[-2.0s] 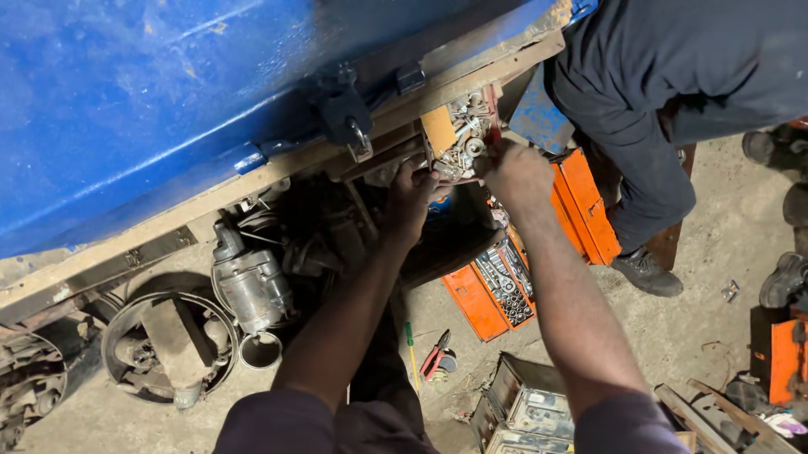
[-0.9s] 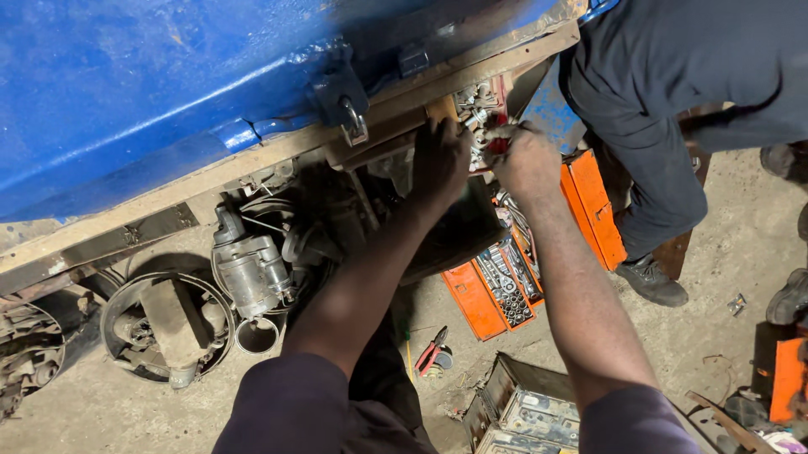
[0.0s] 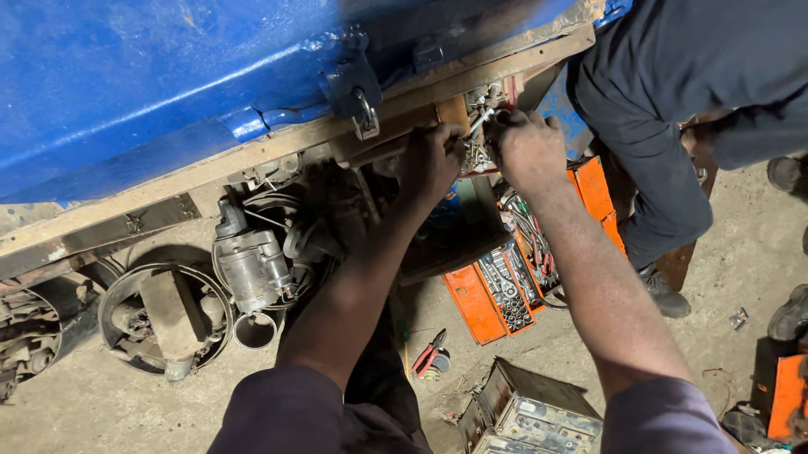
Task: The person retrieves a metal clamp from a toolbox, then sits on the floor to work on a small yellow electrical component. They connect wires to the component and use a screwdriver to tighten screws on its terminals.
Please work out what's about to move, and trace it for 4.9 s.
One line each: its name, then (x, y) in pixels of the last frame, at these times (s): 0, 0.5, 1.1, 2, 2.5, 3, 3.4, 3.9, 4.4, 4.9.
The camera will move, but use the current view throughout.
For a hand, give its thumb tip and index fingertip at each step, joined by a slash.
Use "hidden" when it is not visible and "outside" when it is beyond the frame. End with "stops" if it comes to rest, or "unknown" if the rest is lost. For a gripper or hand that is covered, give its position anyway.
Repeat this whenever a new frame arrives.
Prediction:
small black flashlight: (502, 126) (498, 171) (492, 228) (474, 252) (468, 272) (474, 265) (491, 272) (482, 252) (482, 230) (482, 228)
small silver bolt: hidden hidden (479, 210) (465, 228) (463, 231) (474, 243) hidden hidden hidden hidden
left hand: (461, 143)/(459, 132) (475, 165)/(472, 159) (472, 206)/(472, 208) (457, 229)/(460, 223) (456, 228)/(459, 220) (471, 242)/(474, 238) (482, 178)/(481, 179) (477, 162)/(473, 158) (496, 174)/(499, 169) (469, 170)/(491, 161)
right hand: (497, 149)/(505, 144) (503, 168)/(502, 160) (488, 216)/(490, 207) (476, 226)/(469, 242) (476, 233)/(457, 255) (497, 227)/(474, 232) (505, 243)/(496, 246) (495, 228)/(486, 215) (497, 208)/(489, 204) (470, 226)/(485, 195)

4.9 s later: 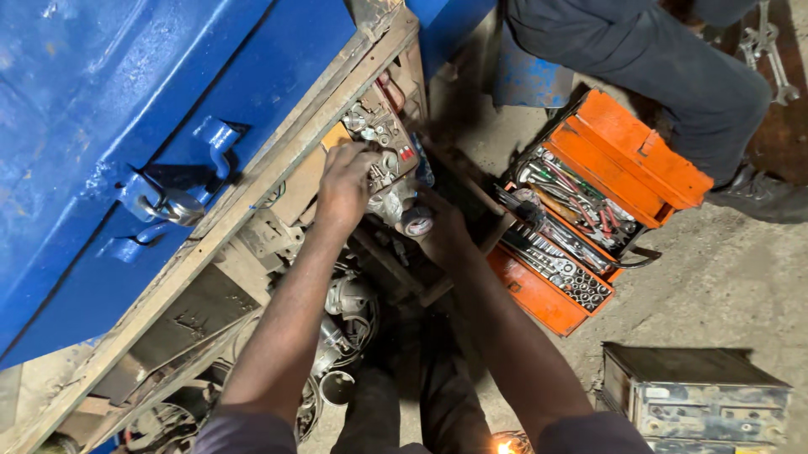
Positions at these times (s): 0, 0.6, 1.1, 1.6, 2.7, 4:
red tray of nuts and bolts: (377, 139) (369, 153) (363, 132) (360, 145) (354, 117) (363, 124)
small black flashlight: (417, 221) (400, 225) (402, 221) hidden hidden hidden
left hand: (363, 176)/(374, 159) (348, 184)/(352, 184) (340, 153)/(320, 158) (349, 168)/(329, 148) (335, 151)/(334, 142) (348, 151)/(348, 143)
right hand: (402, 224)/(407, 188) (405, 194)/(390, 186) (408, 192)/(394, 183) (379, 121)/(382, 116) (355, 148)/(358, 143) (358, 160)/(365, 152)

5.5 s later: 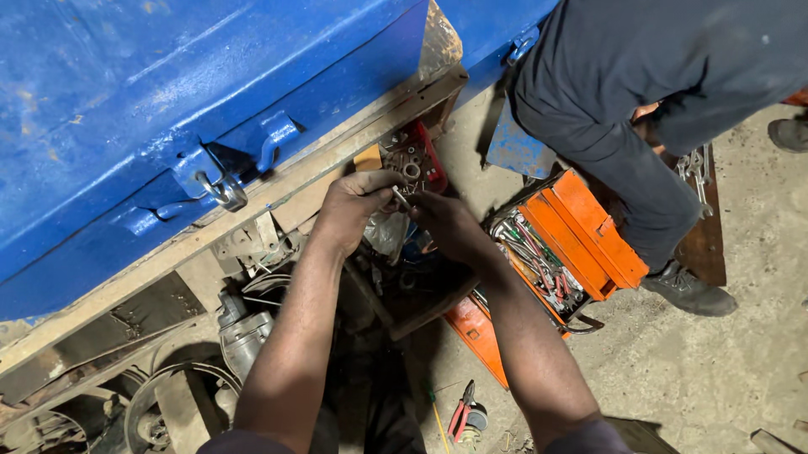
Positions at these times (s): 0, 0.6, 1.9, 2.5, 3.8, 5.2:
red tray of nuts and bolts: (404, 160) (404, 160) (404, 160) (395, 164) (377, 139) (377, 139)
small black flashlight: hidden hidden hidden (467, 208) outside hidden
left hand: (392, 192)/(400, 177) (398, 197)/(399, 190) (389, 193)/(384, 180) (382, 190)/(385, 185) outside outside
right hand: (412, 213)/(405, 203) (411, 220)/(405, 202) (414, 213)/(414, 200) (469, 173)/(454, 171) outside outside

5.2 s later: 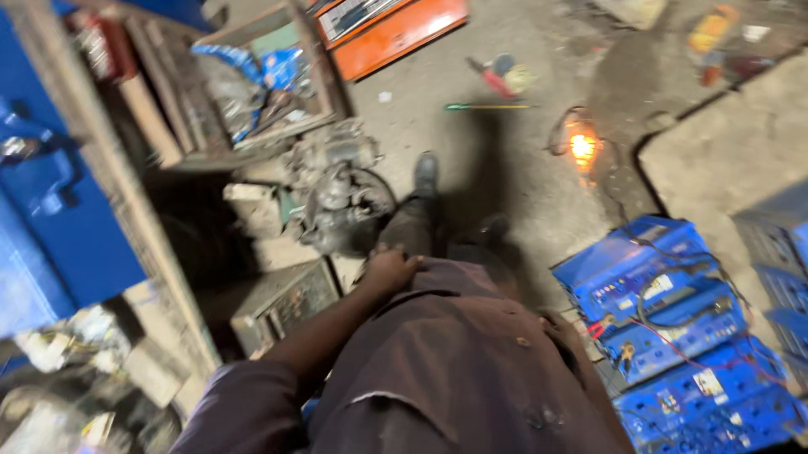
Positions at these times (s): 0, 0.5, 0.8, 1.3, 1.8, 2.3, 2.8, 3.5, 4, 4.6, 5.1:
test lamp with wire leads: (582, 146) (582, 146) (582, 146) (582, 146) (582, 146) (582, 146) (573, 137) (524, 180) (526, 180) (521, 162) (520, 127)
left hand: (420, 260)/(405, 255) (415, 234)/(395, 223) (393, 234)/(385, 205) (382, 233)/(363, 205) (441, 138)/(443, 123) (547, 155)/(560, 147) (521, 172)/(523, 170) (469, 211)/(471, 206) (512, 174)/(511, 159) (500, 168)/(504, 160) (497, 130)/(498, 121)
right hand: (538, 314)/(539, 301) (496, 313)/(501, 308) (484, 342)/(480, 352) (487, 360)/(488, 361) (541, 285)/(550, 268) (522, 302)/(529, 278) (519, 292)/(529, 274) (528, 291)/(537, 277) (526, 299)/(534, 286) (541, 200)/(558, 197) (531, 167)/(542, 166)

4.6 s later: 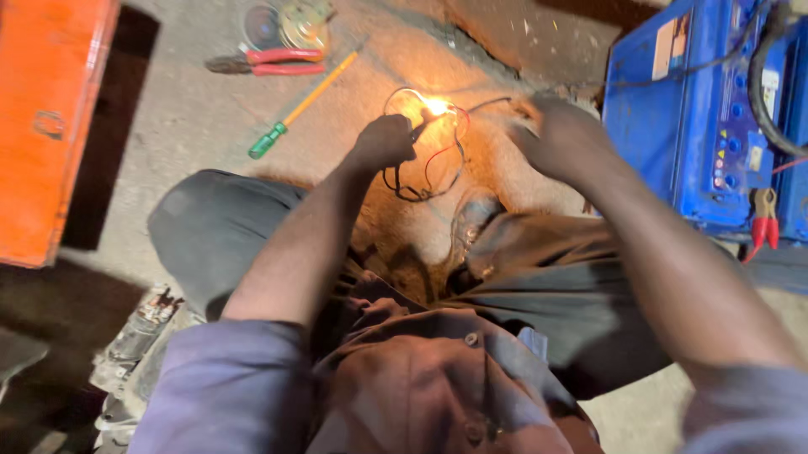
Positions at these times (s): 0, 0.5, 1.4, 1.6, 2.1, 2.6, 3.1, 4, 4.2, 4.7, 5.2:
test lamp with wire leads: (433, 113) (363, 54) (311, 32) (299, 74) (256, 109) (316, 101) (319, 71) (356, 61) (352, 62) (328, 73) (303, 84)
left hand: (411, 157)/(405, 144) (353, 107)/(342, 96) (350, 70)/(356, 63) (310, 73)/(319, 79) (320, 129)/(308, 128) (408, 70)/(427, 76) (311, 4)/outside (415, 133)/(405, 88) (448, 147)/(443, 115) (486, 162)/(489, 150) (483, 162)/(485, 138)
right hand: (516, 133)/(530, 109) (448, 113)/(458, 101) outside outside outside (542, 11)/(533, 1) (510, 66)/(482, 97) (451, 101)/(439, 95) (475, 104)/(458, 108) (515, 106)/(494, 108) (503, 118)/(497, 113)

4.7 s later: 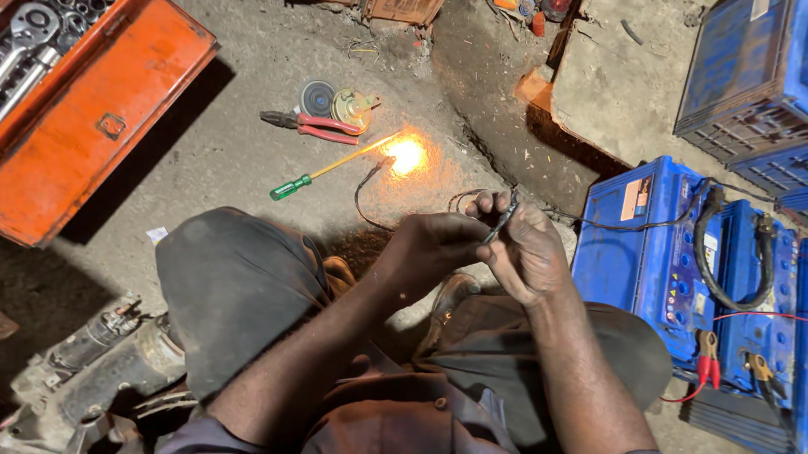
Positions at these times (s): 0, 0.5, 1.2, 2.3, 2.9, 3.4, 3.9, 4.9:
test lamp with wire leads: (404, 158) (395, 157) (387, 164) (377, 166) (377, 166) (378, 166) (381, 168) (384, 170)
left hand: (488, 252)/(492, 243) (487, 251)/(492, 232) (487, 206)/(494, 191) (479, 204)/(478, 203) (498, 203)/(504, 202) (495, 200)/(489, 195) (488, 182)/(492, 184) (494, 201)/(494, 203)
right hand: (521, 214)/(503, 211) (507, 220)/(503, 215) (502, 230)/(486, 239) (491, 215)/(496, 201) (522, 202)/(519, 197) (505, 207)/(506, 199) (524, 201)/(510, 210) (519, 209)/(501, 235)

